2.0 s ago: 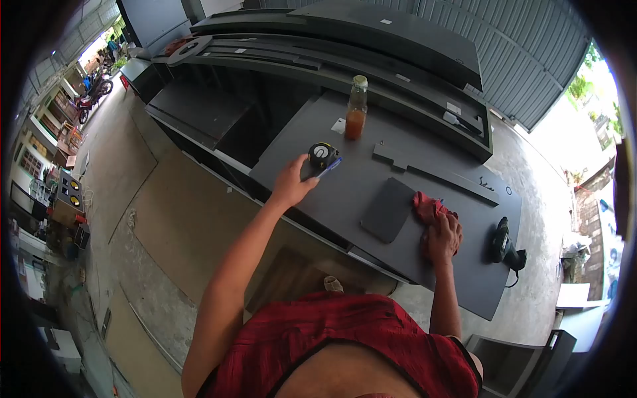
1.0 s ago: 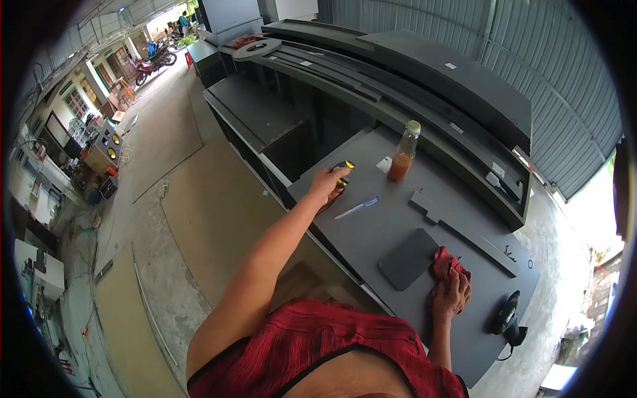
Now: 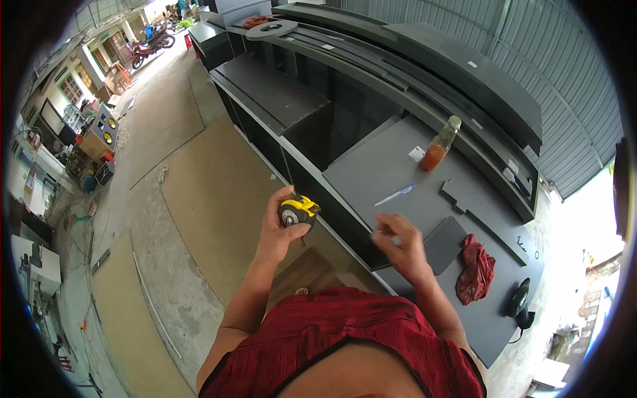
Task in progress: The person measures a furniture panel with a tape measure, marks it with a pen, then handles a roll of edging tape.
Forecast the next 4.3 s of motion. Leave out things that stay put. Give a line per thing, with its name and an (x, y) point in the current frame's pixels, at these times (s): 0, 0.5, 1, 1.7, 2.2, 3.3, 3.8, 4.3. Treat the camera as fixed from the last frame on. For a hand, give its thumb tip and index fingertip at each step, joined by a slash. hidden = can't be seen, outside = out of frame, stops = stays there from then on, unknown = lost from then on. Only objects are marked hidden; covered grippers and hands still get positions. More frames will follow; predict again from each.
yellow and black tape measure: (298, 211) (288, 237) (285, 253) (267, 250) (228, 249) (254, 255) (227, 241) (211, 237)
blue and clear ballpoint pen: (395, 195) (395, 195) (395, 195) (395, 195) (395, 195) (398, 197) (338, 186) (235, 219)
left hand: (307, 227)/(294, 192) (302, 250)/(283, 225) (297, 264)/(286, 242) (278, 262)/(266, 242) (237, 259)/(229, 244) (262, 265)/(254, 248) (237, 249)/(225, 233) (218, 245)/(209, 229)
right hand: (378, 236)/(379, 217) (306, 229)/(305, 230) (299, 251)/(309, 256) (329, 224)/(338, 229) (309, 233)/(316, 235) (397, 195)/(408, 184) (326, 202)/(325, 196) (227, 231)/(230, 234)

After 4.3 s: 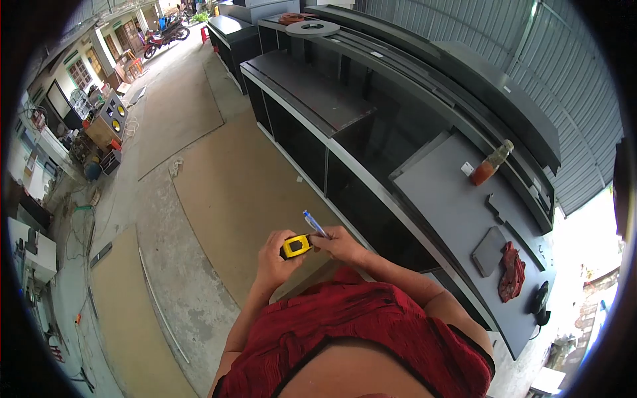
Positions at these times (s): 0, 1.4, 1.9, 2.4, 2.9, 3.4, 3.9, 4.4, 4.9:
yellow and black tape measure: (296, 246) (340, 125) (333, 122) (326, 120) (322, 117) (318, 114) (332, 103) (414, 136) (431, 168)
blue and clear ballpoint pen: (316, 225) (356, 110) (346, 100) (345, 102) (333, 94) (323, 92) (338, 78) (422, 123) (441, 161)
left hand: (303, 255)/(294, 237) (334, 125)/(341, 126) (328, 128)/(338, 127) (321, 130)/(328, 117) (319, 124)/(325, 113) (315, 120)/(320, 108) (324, 107)/(335, 99) (314, 14)/(317, 9) (288, 24)/(300, 15)
right hand: (312, 238)/(310, 242) (333, 127)/(345, 128) (329, 120)/(336, 124) (336, 121)/(336, 127) (333, 116)/(334, 122) (318, 118)/(328, 119) (333, 103)/(337, 106) (421, 138)/(418, 143) (438, 167)/(434, 178)

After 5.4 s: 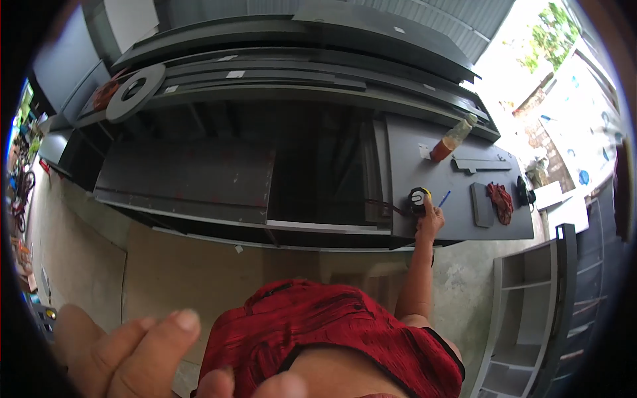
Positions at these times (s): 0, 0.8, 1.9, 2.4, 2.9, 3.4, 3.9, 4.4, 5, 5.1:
yellow and black tape measure: (419, 200) (420, 200) (419, 200) (419, 201) (419, 199) (385, 188) (239, 238) (151, 243) (143, 207) (141, 198)
blue and clear ballpoint pen: (442, 202) (442, 202) (442, 201) (442, 200) (442, 200) (419, 175) (253, 220) (159, 219) (157, 187) (155, 180)
left hand: outside outside outside/(332, 389) outside (199, 257)/(188, 248) (285, 252)/(287, 221) (252, 254)/(238, 228) (154, 253)/(143, 235) (143, 214)/(139, 198) (142, 207)/(138, 190)
right hand: (428, 197)/(428, 208) (427, 197)/(427, 208) (427, 196)/(426, 208) (429, 197)/(428, 208) (429, 198)/(428, 209) (395, 191)/(397, 187) (245, 246)/(250, 232) (157, 232)/(160, 235) (152, 199)/(155, 201) (150, 192)/(152, 194)

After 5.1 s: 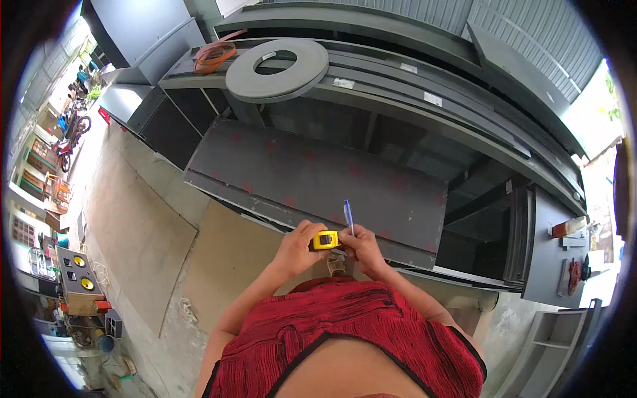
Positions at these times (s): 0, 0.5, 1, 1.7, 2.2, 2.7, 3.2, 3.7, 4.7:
yellow and black tape measure: (324, 240) (308, 205) (272, 181) (285, 161) (279, 157) (271, 158) (232, 148) (178, 134) (189, 142)
blue and clear ballpoint pen: (349, 219) (336, 191) (384, 189) (455, 223) (449, 222) (446, 220) (446, 221) (450, 225) (454, 229)
left hand: (326, 252)/(324, 230) (306, 218)/(312, 196) (269, 196)/(276, 178) (274, 171)/(284, 156) (266, 168)/(275, 154) (261, 168)/(268, 155) (223, 157)/(230, 146) (174, 143)/(178, 136) (184, 152)/(190, 144)
right hand: (341, 234)/(342, 236) (322, 204)/(329, 208) (360, 200)/(365, 205) (446, 227)/(447, 231) (441, 228)/(442, 230) (441, 227)/(444, 233) (441, 228)/(444, 234) (445, 232)/(447, 234) (448, 231)/(453, 236)

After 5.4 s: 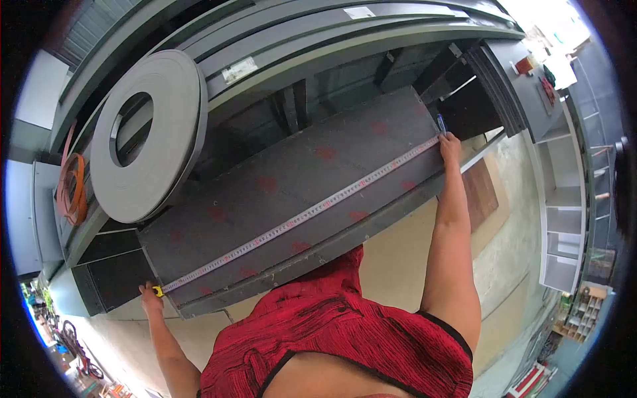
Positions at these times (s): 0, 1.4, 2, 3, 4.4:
yellow and black tape measure: (157, 291) (158, 289) (152, 286) (159, 291) (176, 287)
blue and clear ballpoint pen: (442, 125) (217, 229) (159, 272) (226, 228) (410, 160)
left hand: (155, 299)/(148, 282) (156, 293)/(152, 285) (154, 292)/(151, 285) (158, 296)/(150, 284) (174, 296)/(166, 283)
right hand: (441, 134)/(443, 135) (214, 241)/(220, 243) (154, 283)/(156, 281) (220, 242)/(218, 237) (407, 166)/(414, 156)

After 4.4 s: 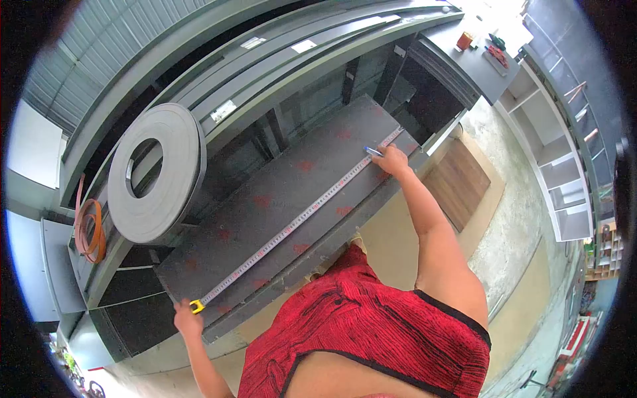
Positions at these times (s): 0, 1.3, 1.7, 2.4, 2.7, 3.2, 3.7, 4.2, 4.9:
yellow and black tape measure: (196, 306) (387, 142) (399, 128) (383, 166) (366, 200) (353, 248) (316, 344) (305, 374) (301, 356)
blue and clear ballpoint pen: (376, 153) (407, 113) (453, 131) (394, 157) (371, 186) (360, 233) (316, 335) (303, 367) (294, 343)
left hand: (195, 315)/(187, 304) (388, 152)/(379, 139) (400, 136)/(392, 124) (388, 170)/(381, 165) (377, 204)/(365, 201) (366, 254)/(355, 246) (330, 348)/(317, 334) (313, 379)/(300, 363) (290, 366)/(290, 353)
right hand: (374, 158)/(379, 150) (413, 127)/(409, 114) (453, 137)/(452, 131) (394, 163)/(385, 158) (375, 201)/(367, 198) (362, 250)/(356, 242) (325, 347)/(317, 336) (311, 376)/(303, 366) (306, 357)/(291, 346)

